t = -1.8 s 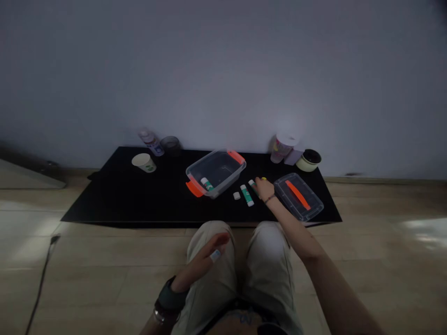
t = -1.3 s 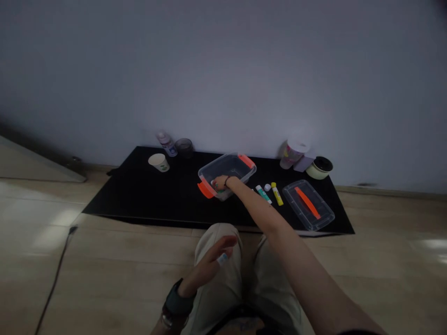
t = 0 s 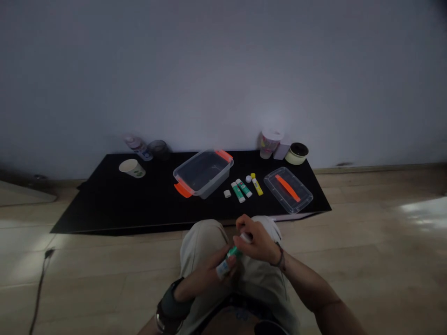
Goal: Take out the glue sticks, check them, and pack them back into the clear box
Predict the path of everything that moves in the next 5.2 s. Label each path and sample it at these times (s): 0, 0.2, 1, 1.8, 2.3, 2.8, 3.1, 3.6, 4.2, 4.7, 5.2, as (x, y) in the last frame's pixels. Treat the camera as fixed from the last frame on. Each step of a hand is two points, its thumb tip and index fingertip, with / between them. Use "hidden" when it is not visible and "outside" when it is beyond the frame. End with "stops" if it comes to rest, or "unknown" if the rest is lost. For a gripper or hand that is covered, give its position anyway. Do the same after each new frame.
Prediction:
green glue stick: (233, 254) (205, 271) (223, 182) (222, 189) stops
white glue stick cap: (245, 238) (333, 190) (236, 174) (242, 174) stops
right hand: (233, 238)/(236, 233) (305, 183)/(294, 191) (234, 173)/(238, 173) (254, 224)/(257, 232) (253, 223)/(256, 230) (281, 214)/(271, 238) (273, 143)/(262, 167) (263, 159)/(257, 179) (262, 161)/(256, 180) (235, 196)/(241, 193) (233, 197)/(238, 195)

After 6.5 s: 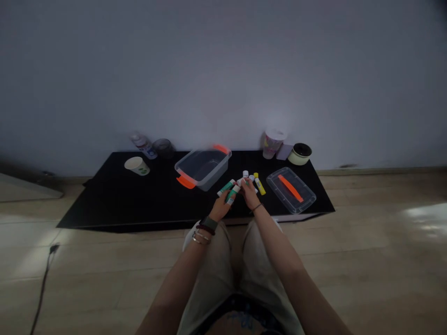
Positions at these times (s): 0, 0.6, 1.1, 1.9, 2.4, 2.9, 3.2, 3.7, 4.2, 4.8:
green glue stick: (232, 195) (235, 197) (234, 199) (236, 192) (238, 194) (240, 193) (238, 195) (235, 194) (209, 159) (201, 176)
white glue stick cap: hidden (240, 190) (240, 193) (241, 185) (231, 185) (232, 189) (229, 187) (228, 186) (197, 151) (195, 163)
left hand: (234, 195)/(233, 192) (237, 196)/(238, 197) (239, 200)/(239, 200) (239, 191)/(240, 191) (229, 185)/(232, 184) (227, 185)/(230, 184) (228, 186)/(230, 184) (227, 186)/(230, 184) (198, 149)/(194, 148) (202, 170)/(201, 168)
right hand: (242, 181)/(242, 181) (243, 187)/(243, 192) (240, 185)/(240, 191) (246, 186)/(243, 188) (236, 199)/(236, 193) (238, 195)/(239, 194) (240, 192)/(240, 198) (239, 194)/(237, 196) (243, 189)/(236, 194) (234, 196)/(230, 199)

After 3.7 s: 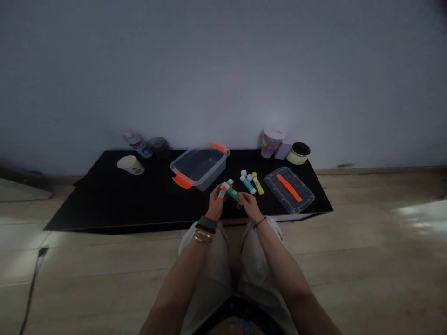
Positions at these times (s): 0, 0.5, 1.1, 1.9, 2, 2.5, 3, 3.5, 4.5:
green glue stick: (233, 194) (206, 159) (198, 175) (195, 180) stops
green glue stick: (248, 184) (248, 184) (248, 184) (248, 184) (248, 184) (245, 183) (243, 184) (265, 176) hidden
white glue stick cap: (226, 186) (194, 149) (192, 162) (190, 176) stops
left hand: (225, 186)/(228, 184) (195, 148)/(191, 147) (199, 169)/(198, 167) (216, 164)/(218, 161) (230, 175)/(233, 172) (236, 190)/(235, 187) (235, 191)/(236, 189) (237, 179)/(244, 170) (239, 175)/(239, 173)
right hand: (237, 194)/(236, 196) (241, 189)/(234, 194) (232, 196)/(229, 200) (231, 197)/(228, 199) (230, 198)/(228, 200) (245, 188)/(245, 183) (246, 191)/(246, 188) (257, 180)/(260, 181) unknown

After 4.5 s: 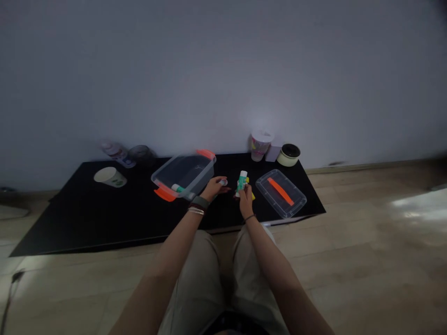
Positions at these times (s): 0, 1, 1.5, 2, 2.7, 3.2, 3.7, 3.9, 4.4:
green glue stick: hidden (224, 196) (224, 197) (227, 198) (229, 204) (221, 206) (226, 205) (229, 202) (222, 210)
white glue stick cap: (224, 182) (215, 188) (218, 190) (224, 192) (225, 193) (220, 192) (216, 197) (218, 202) hidden
left hand: (228, 181)/(229, 179) (217, 187)/(216, 182) (221, 187)/(222, 184) (227, 190)/(228, 186) (225, 192)/(232, 187) (228, 187)/(228, 186) (218, 192)/(223, 191) (222, 206)/(225, 197) (218, 218)/(218, 213)

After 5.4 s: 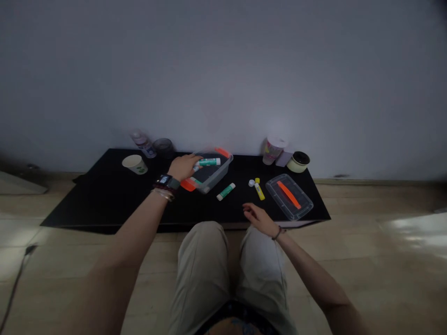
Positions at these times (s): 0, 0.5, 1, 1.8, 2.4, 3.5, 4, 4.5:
green glue stick: (226, 192) (226, 192) (226, 192) (229, 190) (233, 191) (241, 196) stops
green glue stick: (208, 162) (204, 177) stops
white glue stick cap: (251, 182) (251, 182) (251, 182) (251, 182) (252, 183) (247, 188) (245, 191) (246, 192)
left hand: (201, 166)/(202, 160) (201, 175)/(202, 175) (210, 174)/(210, 173) (226, 195)/(227, 191) (238, 194)/(233, 192) (243, 197)/(243, 199) (245, 196)/(243, 200) (241, 196)/(241, 193)
right hand: (244, 213)/(241, 207) (247, 220)/(243, 218) (246, 219)/(243, 218) (249, 216)/(245, 216) (253, 185)/(253, 180) (243, 190)/(244, 187) (242, 186)/(245, 190) (239, 184)/(239, 187)

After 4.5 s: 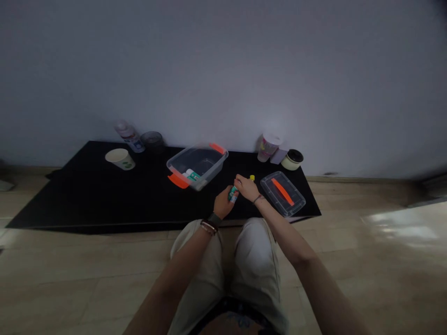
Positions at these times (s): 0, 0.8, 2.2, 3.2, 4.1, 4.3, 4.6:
green glue stick: (233, 193) (236, 196) (236, 196) (202, 164) (200, 172) stops
white glue stick cap: (241, 190) (242, 191) hidden (197, 155) (196, 163) (196, 165) (195, 167)
left hand: (236, 193)/(235, 190) (242, 198)/(241, 196) (239, 198)/(238, 191) (202, 161)/(196, 155) (203, 175)/(199, 172) (211, 166)/(208, 163) (238, 182)/(240, 180)
right hand: (234, 181)/(234, 185) (239, 186)/(240, 190) (239, 185)/(241, 190) (222, 205)/(223, 208) stops

